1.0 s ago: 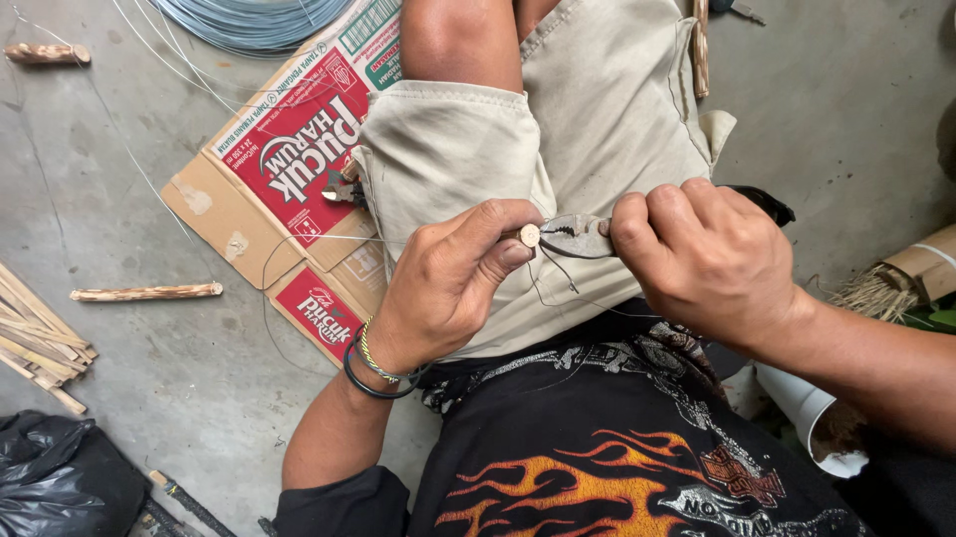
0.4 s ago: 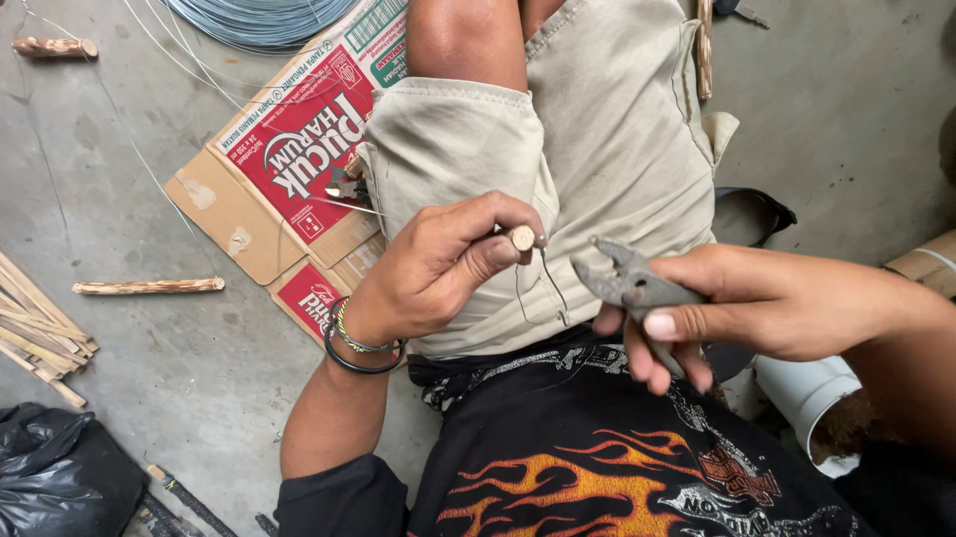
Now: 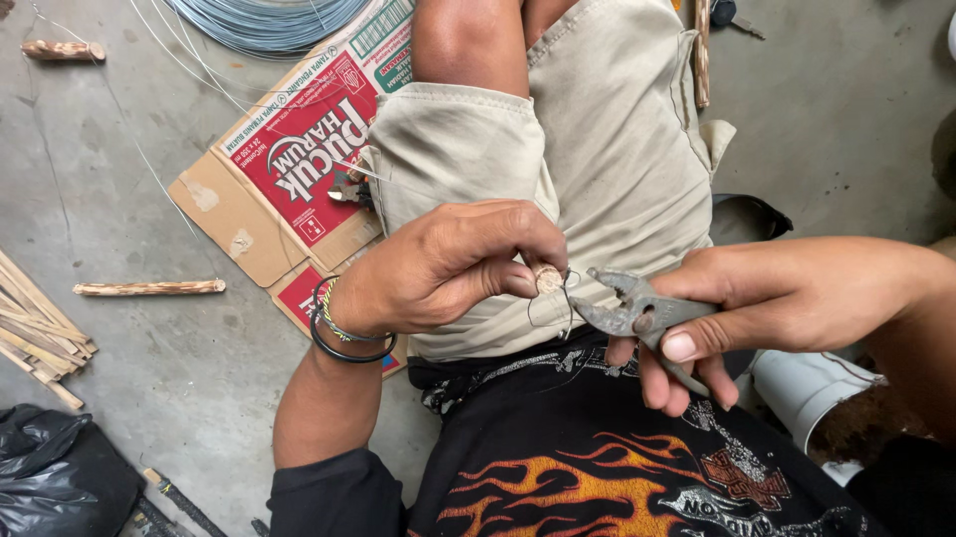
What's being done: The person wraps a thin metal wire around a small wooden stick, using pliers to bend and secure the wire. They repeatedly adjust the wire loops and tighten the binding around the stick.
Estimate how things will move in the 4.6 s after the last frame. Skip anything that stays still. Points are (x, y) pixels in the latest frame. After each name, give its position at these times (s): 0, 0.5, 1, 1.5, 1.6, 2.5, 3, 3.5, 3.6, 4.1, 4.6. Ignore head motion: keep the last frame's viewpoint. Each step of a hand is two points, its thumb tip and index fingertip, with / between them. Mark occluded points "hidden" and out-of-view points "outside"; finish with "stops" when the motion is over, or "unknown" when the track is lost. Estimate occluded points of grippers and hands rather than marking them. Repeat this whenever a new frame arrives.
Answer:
small wooden stick with wire and hook: (548, 279) (565, 283) (565, 286) (554, 223) (554, 220) (548, 230) (534, 220) (443, 170) (444, 180) (544, 207) (565, 226)
gray metal pliers: (651, 315) (645, 307) (644, 309) (605, 237) (605, 235) (641, 287) (654, 277) (588, 285) stops
left hand: (535, 281)/(555, 260) (555, 291)/(569, 268) (555, 286)/(562, 262) (554, 238)/(542, 215) (553, 234)/(541, 210) (547, 240)/(552, 214) (531, 234)/(542, 202) (444, 200)/(456, 157) (411, 181)/(456, 163) (503, 200)/(513, 194) (539, 253)/(504, 232)
right hand: (671, 341)/(621, 365) (670, 338)/(649, 363) (656, 342)/(664, 368) (662, 242)/(650, 226) (660, 231)/(649, 218) (669, 311)/(633, 341) (678, 304)/(636, 316) (601, 315)/(604, 262) (599, 293)/(600, 226) (587, 187)/(574, 166) (605, 196)/(584, 165)

